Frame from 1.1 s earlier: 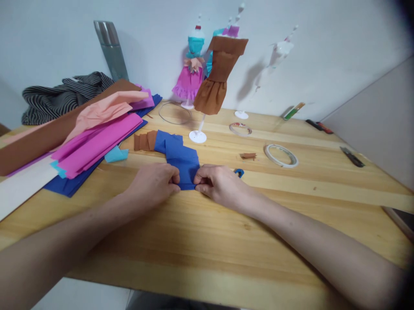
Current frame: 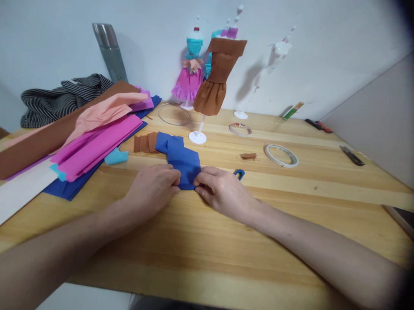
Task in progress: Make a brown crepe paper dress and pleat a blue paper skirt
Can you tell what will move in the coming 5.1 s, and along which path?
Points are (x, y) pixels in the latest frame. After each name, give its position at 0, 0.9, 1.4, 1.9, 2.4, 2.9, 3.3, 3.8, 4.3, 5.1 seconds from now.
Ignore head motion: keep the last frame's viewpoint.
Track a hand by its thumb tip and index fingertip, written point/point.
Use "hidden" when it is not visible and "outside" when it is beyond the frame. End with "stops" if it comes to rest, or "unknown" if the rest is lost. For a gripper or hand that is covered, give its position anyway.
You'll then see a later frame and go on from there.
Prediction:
blue crepe paper strip: (183, 160) (181, 157) (181, 157) (180, 158) (173, 150) (155, 137) (151, 153) (119, 121) (123, 122) (152, 47)
small blue thread snips: (239, 175) (239, 175) (239, 175) (239, 175) (239, 175) (233, 195) (202, 181) (203, 179) (209, 171) hidden
left hand: (175, 186)/(174, 190) (186, 186)/(184, 184) (190, 189)/(180, 189) (184, 187)/(178, 193) (171, 160)/(168, 160) (141, 127)/(132, 138) (142, 137)/(139, 138) (66, 97)/(54, 93) (92, 91)/(88, 87) (141, 19)/(139, 19)
right hand: (199, 186)/(196, 189) (197, 185)/(196, 190) (197, 187)/(195, 192) (196, 189)/(193, 193) (217, 167)/(210, 170) (237, 182)/(235, 188) (213, 173)/(215, 177) (202, 181)/(201, 178) (198, 173)/(200, 176) (174, 81)/(171, 113)

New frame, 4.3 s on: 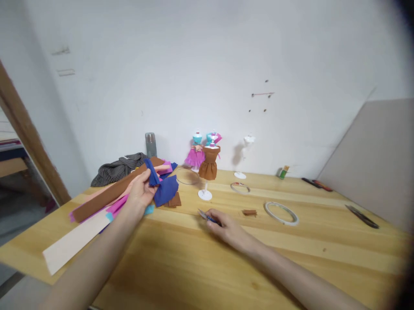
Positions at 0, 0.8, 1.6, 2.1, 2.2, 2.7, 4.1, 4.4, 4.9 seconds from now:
blue crepe paper strip: (162, 185) (181, 158) (184, 166) (186, 166) (185, 166) (188, 166) stops
small blue thread snips: (210, 218) (189, 175) (203, 171) (197, 176) (198, 175) (201, 175) (204, 178) stops
left hand: (151, 170)/(150, 169) (178, 151)/(177, 152) (180, 151)/(180, 152) (180, 153)/(183, 150) (180, 153)/(182, 150) (184, 155)/(185, 154) (187, 157)/(187, 157) stops
right hand: (206, 222)/(208, 226) (190, 176)/(188, 185) (202, 174)/(198, 184) (197, 178)/(199, 189) (197, 178)/(200, 189) (199, 175)/(196, 186) (202, 173)/(198, 186) stops

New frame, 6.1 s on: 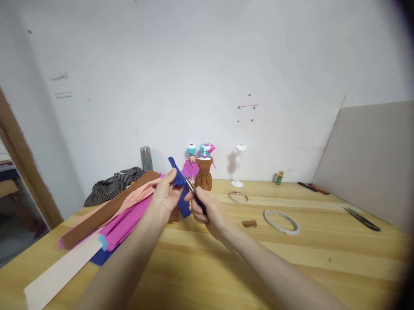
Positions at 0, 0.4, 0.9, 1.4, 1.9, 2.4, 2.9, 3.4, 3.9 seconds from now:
blue crepe paper strip: (180, 180) (181, 181) (181, 180) (184, 180) (182, 179) (190, 179) (189, 182) (187, 179) (184, 182)
small blue thread snips: (196, 195) (196, 195) (195, 197) (197, 195) (197, 192) (201, 180) (203, 180) (208, 178) (221, 174)
left hand: (176, 171)/(177, 170) (178, 171)/(179, 170) (180, 171)/(179, 172) (179, 171)/(179, 172) (175, 168)/(174, 169) (185, 171)/(185, 172) (183, 174)/(186, 172) (183, 171)/(184, 172) (189, 168)/(186, 168)
right hand: (196, 186)/(188, 200) (195, 186)/(189, 200) (194, 188)/(188, 202) (197, 184)/(189, 199) (197, 184)/(191, 198) (203, 179)/(203, 187) (205, 179)/(203, 187) (214, 179)/(211, 186) (220, 175)/(216, 178)

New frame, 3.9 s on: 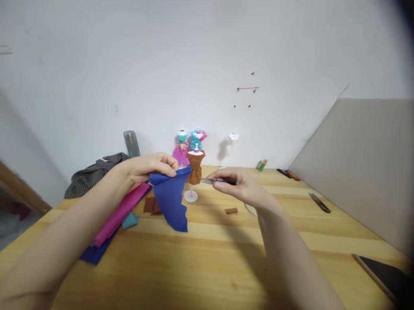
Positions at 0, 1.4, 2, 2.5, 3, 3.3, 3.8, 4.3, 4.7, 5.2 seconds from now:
blue crepe paper strip: (171, 195) (191, 214) (189, 217) (190, 216) (191, 216) (191, 216) (189, 215) stops
small blue thread snips: (213, 181) (217, 186) (215, 188) (216, 190) (216, 191) (216, 191) (212, 190) (211, 190) (211, 190) (214, 186)
left hand: (177, 177)/(174, 176) (197, 187)/(193, 184) (194, 188)/(191, 186) (195, 188)/(192, 187) (197, 188)/(194, 187) (198, 188)/(195, 187) (195, 188)/(193, 188) (194, 188)/(192, 188) (194, 189)/(193, 189) (189, 178)/(185, 179)
right hand: (211, 184)/(206, 184) (218, 182)/(243, 194) (218, 186)/(234, 200) (221, 186)/(221, 201) (219, 187)/(228, 201) (216, 187)/(238, 199) (214, 188)/(238, 198) (212, 187)/(236, 198) (212, 190)/(235, 199) (218, 184)/(219, 197)

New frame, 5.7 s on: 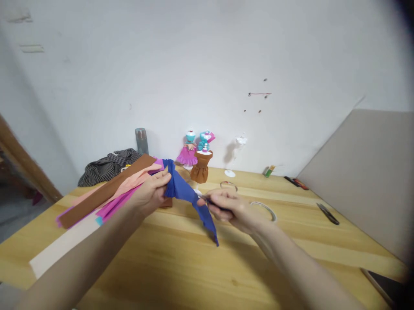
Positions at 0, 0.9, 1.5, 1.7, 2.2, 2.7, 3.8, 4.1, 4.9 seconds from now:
blue crepe paper strip: (184, 190) (182, 206) (189, 208) (190, 210) (190, 210) (190, 209) (194, 213) stops
small blue thread snips: (208, 200) (202, 208) (208, 217) (209, 217) (208, 221) (208, 220) (209, 220) (206, 219) (202, 217)
left hand: (175, 175)/(178, 174) (171, 203)/(172, 196) (181, 205)/(184, 192) (181, 206)/(184, 193) (183, 208)/(186, 196) (182, 207)/(185, 197) (187, 210)/(188, 206) (187, 208)/(188, 205) (186, 207)/(184, 209)
right hand: (210, 195)/(202, 207) (205, 210)/(198, 212) (212, 219)/(206, 225) (212, 217)/(208, 228) (211, 225)/(205, 225) (212, 222)/(205, 224) (209, 217)/(210, 232) (206, 214)/(208, 231) (202, 214)/(206, 231)

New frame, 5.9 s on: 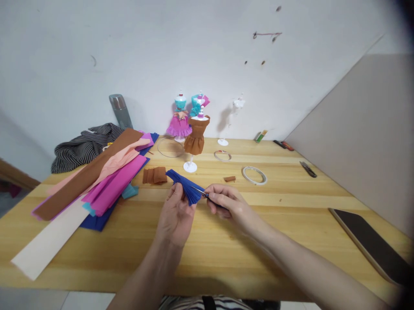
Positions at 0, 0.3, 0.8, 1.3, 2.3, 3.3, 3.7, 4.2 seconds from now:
small blue thread snips: (205, 195) (202, 193) (199, 193) (196, 193) stops
right hand: (207, 194)/(206, 200) (204, 193)/(207, 204) (201, 194)/(200, 199) (198, 193)/(203, 201) stops

